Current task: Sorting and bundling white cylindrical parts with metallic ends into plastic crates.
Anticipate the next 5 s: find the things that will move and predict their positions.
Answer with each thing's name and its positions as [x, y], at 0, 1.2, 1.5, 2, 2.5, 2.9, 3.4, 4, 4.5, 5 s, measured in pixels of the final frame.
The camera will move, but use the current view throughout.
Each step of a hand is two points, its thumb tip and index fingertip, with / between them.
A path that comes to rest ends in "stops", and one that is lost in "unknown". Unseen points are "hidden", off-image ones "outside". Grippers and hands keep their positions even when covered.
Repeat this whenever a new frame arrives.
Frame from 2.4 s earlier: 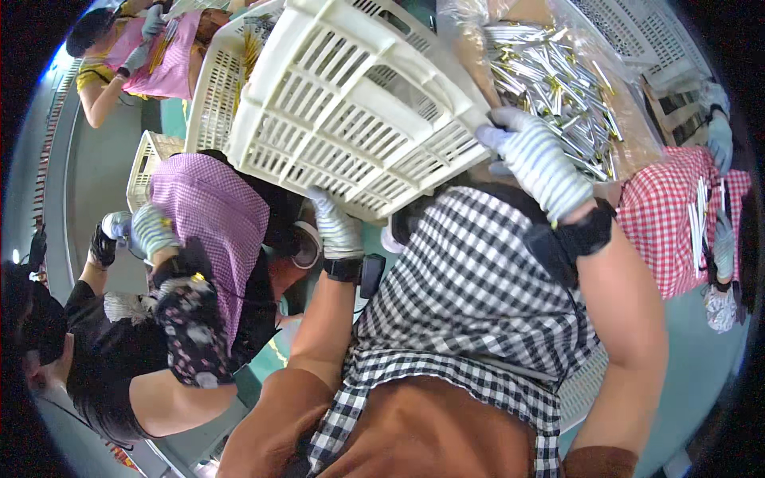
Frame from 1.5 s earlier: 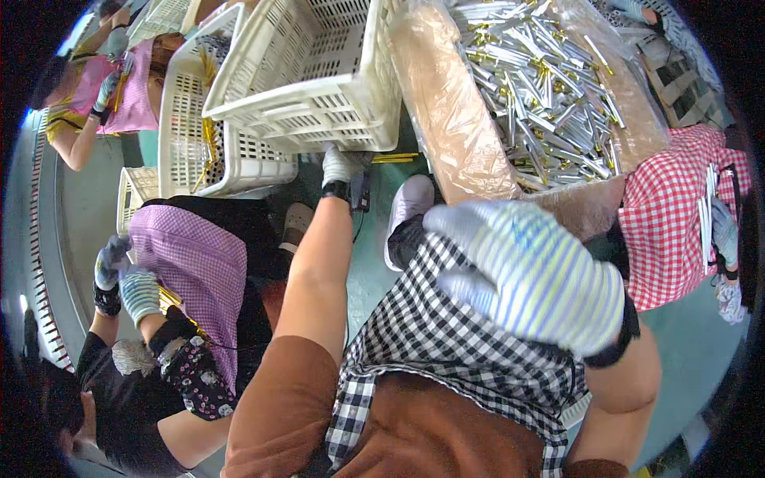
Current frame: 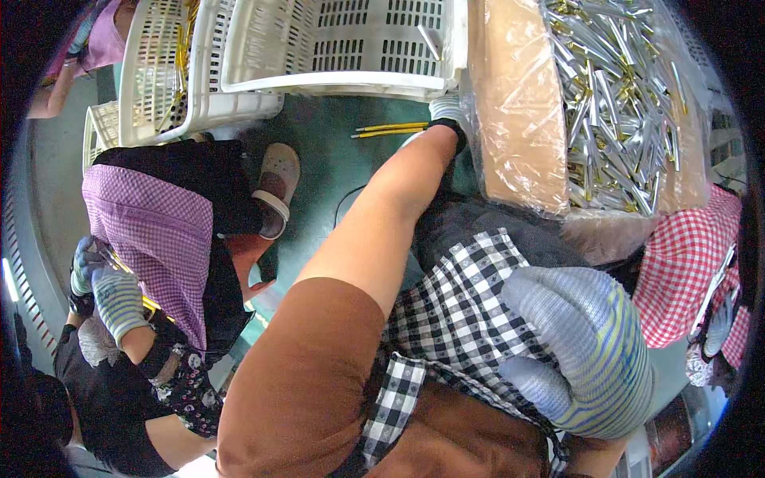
silver tube with gold tip: hidden [509, 228] [455, 85] [457, 90] [380, 160] [513, 362] [517, 367] [521, 359] [511, 355] [495, 348]
silver tube with gold tip: hidden [479, 203] [428, 100] [399, 134] [347, 199] [465, 354] [474, 356] [484, 365] [484, 360] [449, 309]
white plastic rod: hidden hidden hidden hidden [519, 401] [556, 367] [552, 384] [547, 365] [529, 364] [538, 369]
left hand: [498, 109]/[492, 96] [510, 241]/[532, 216] [470, 109]/[460, 104] [452, 101]/[446, 76] [406, 211]/[423, 148] [498, 383]/[525, 330] [502, 396]/[524, 341] [491, 352]/[536, 349] [488, 352]/[512, 336] [481, 306]/[498, 280]
right hand: [513, 360]/[530, 280] [573, 281]/[583, 224] [579, 264]/[588, 215] [597, 236]/[604, 192] [556, 419]/[569, 397] [580, 383]/[588, 374] [548, 409]/[560, 393] [554, 389]/[564, 368] [539, 384]/[544, 361] [640, 133]/[634, 123]

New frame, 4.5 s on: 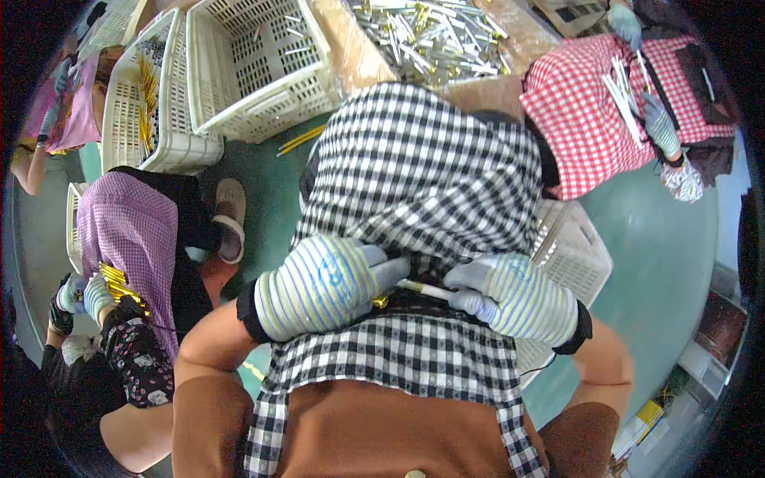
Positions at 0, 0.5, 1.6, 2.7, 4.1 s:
silver tube with gold tip: [404, 284] [376, 279] [376, 279] hidden hidden
silver tube with gold tip: [379, 302] [300, 247] [280, 220] [354, 328] [341, 321]
left hand: [377, 290]/[395, 266] [330, 236]/[332, 207] [329, 221]/[324, 191] [375, 323]/[374, 309] [357, 321]/[370, 302]
right hand: [456, 301]/[453, 281] [437, 61]/[437, 60] [464, 29]/[467, 30] [459, 61]/[449, 50] [446, 111]/[435, 96]

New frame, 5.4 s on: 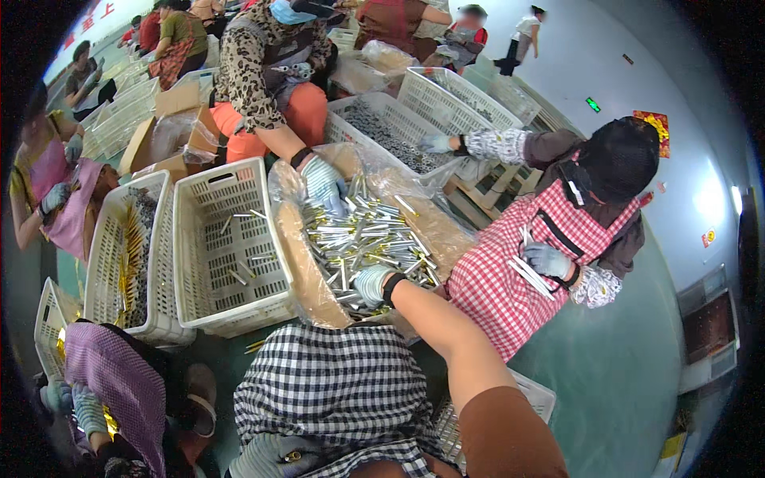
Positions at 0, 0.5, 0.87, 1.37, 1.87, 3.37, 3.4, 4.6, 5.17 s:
silver tube with gold tip: [292, 456] [302, 453] [302, 455] [286, 450] [284, 444] [280, 432] [279, 431] [308, 427] [265, 447]
bunch of white rods: hidden hidden hidden [400, 217] [417, 236] [325, 447] [327, 447] [319, 470] [320, 467]
left hand: [313, 459]/[315, 452] [323, 458]/[328, 449] [323, 460]/[327, 451] [313, 454]/[312, 444] [310, 451]/[308, 443] [311, 445]/[296, 418] [309, 444]/[296, 419] [325, 437]/[324, 420] [287, 454]/[288, 438]
right hand: [371, 300]/[369, 291] [383, 299]/[382, 290] [367, 289]/[376, 279] [384, 230]/[385, 215] [404, 228]/[407, 218] [334, 465]/[318, 460] [330, 458]/[318, 459] outside/[319, 463] outside/[322, 457]

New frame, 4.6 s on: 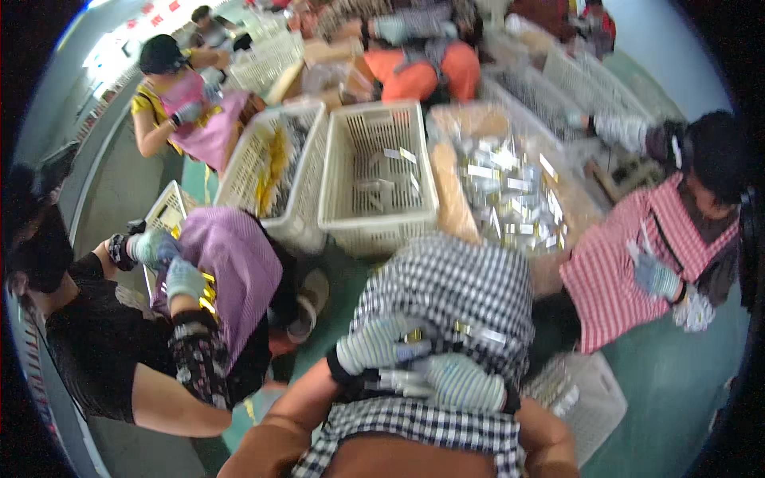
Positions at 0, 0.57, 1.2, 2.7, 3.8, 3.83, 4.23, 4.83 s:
silver tube with gold tip: [412, 336] [374, 337] [367, 352] [393, 327] [412, 357] [415, 359] [422, 397] [407, 394]
bunch of white rods: [404, 382] [409, 374] [434, 379] [394, 373] [437, 372] stops
white plastic rod: hidden hidden hidden hidden [448, 360] [449, 363] [448, 394] [450, 397]
left hand: [425, 348]/[429, 335] [385, 351]/[392, 338] [377, 361]/[380, 351] [392, 335]/[400, 315] [415, 368]/[428, 348] [417, 371]/[429, 352] [416, 403]/[419, 390] [369, 395]/[381, 381]
right hand: [413, 395]/[406, 376] [427, 397]/[419, 361] [478, 387]/[480, 367] [428, 379]/[426, 365] [477, 376]/[472, 356] [479, 377]/[473, 357] [467, 408]/[468, 395] [464, 409]/[466, 396]

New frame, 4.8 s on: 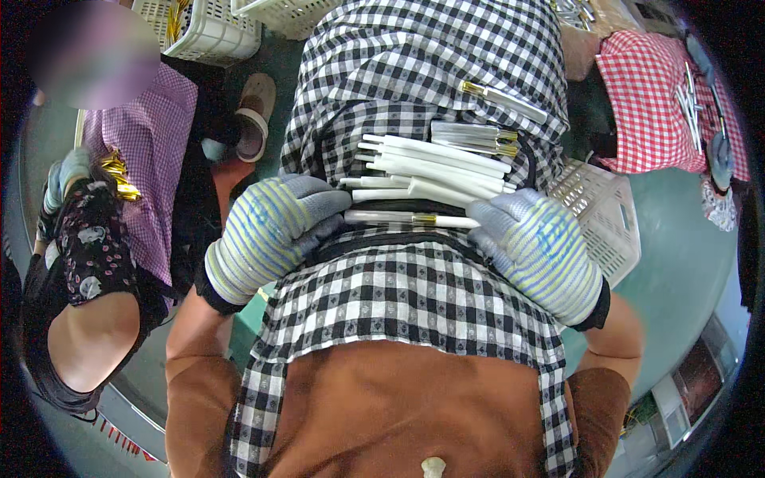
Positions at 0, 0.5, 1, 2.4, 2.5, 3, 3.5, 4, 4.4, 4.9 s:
silver tube with gold tip: [388, 217] [418, 188] [418, 188] [418, 188] [418, 188] hidden hidden hidden hidden hidden
silver tube with gold tip: [473, 143] [473, 143] [473, 143] [414, 129] [410, 136] [419, 183] [426, 206] [440, 191] [377, 210] [363, 188]
white plastic rod: hidden hidden hidden [535, 155] [522, 162] [506, 207] [482, 225] [492, 212] [444, 222] [455, 207]
left hand: [332, 223]/[347, 197] [335, 176]/[339, 154] [424, 185]/[446, 153] [403, 144]/[426, 105] [400, 151]/[425, 113] [405, 191]/[425, 161] [413, 215]/[429, 191] [411, 183]/[428, 169] [356, 209]/[370, 196] [349, 137]/[364, 108]
right hand: [481, 237]/[482, 216] [497, 207]/[496, 182] [488, 196]/[491, 180] [590, 198]/[589, 171] [583, 200]/[579, 172] [550, 226]/[553, 200] [508, 249]/[514, 232] [513, 238]/[523, 209] [503, 240]/[494, 213] [498, 162]/[494, 136]

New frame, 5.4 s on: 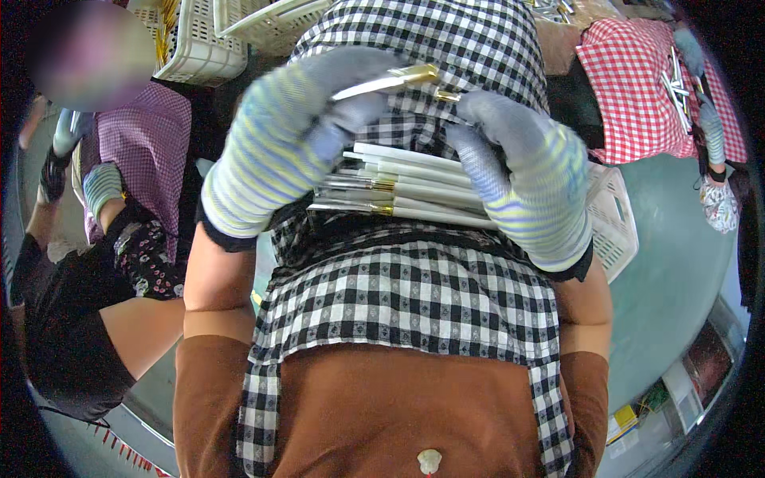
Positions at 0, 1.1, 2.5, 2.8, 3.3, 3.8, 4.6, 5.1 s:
silver tube with gold tip: [452, 96] [452, 96] [452, 96] [452, 96] [452, 96] [440, 99] [418, 106] [420, 207]
silver tube with gold tip: [385, 82] [373, 116] hidden hidden hidden hidden hidden hidden
white plastic rod: hidden hidden [417, 155] [426, 167] [497, 120] [547, 110] [501, 154] [474, 218]
left hand: [374, 107]/[385, 71] [345, 124]/[369, 102] [366, 216]/[385, 193] [354, 200]/[364, 178] [398, 129]/[423, 91] [495, 100]/[518, 83] [414, 97]/[415, 90] [405, 216]/[408, 193]
right hand: [456, 143]/[458, 114] [522, 183]/[513, 149] [461, 177]/[460, 149] [453, 189]/[450, 158] [513, 162]/[524, 147] [565, 154]/[566, 135] [535, 184]/[542, 161] [502, 227]/[494, 227]

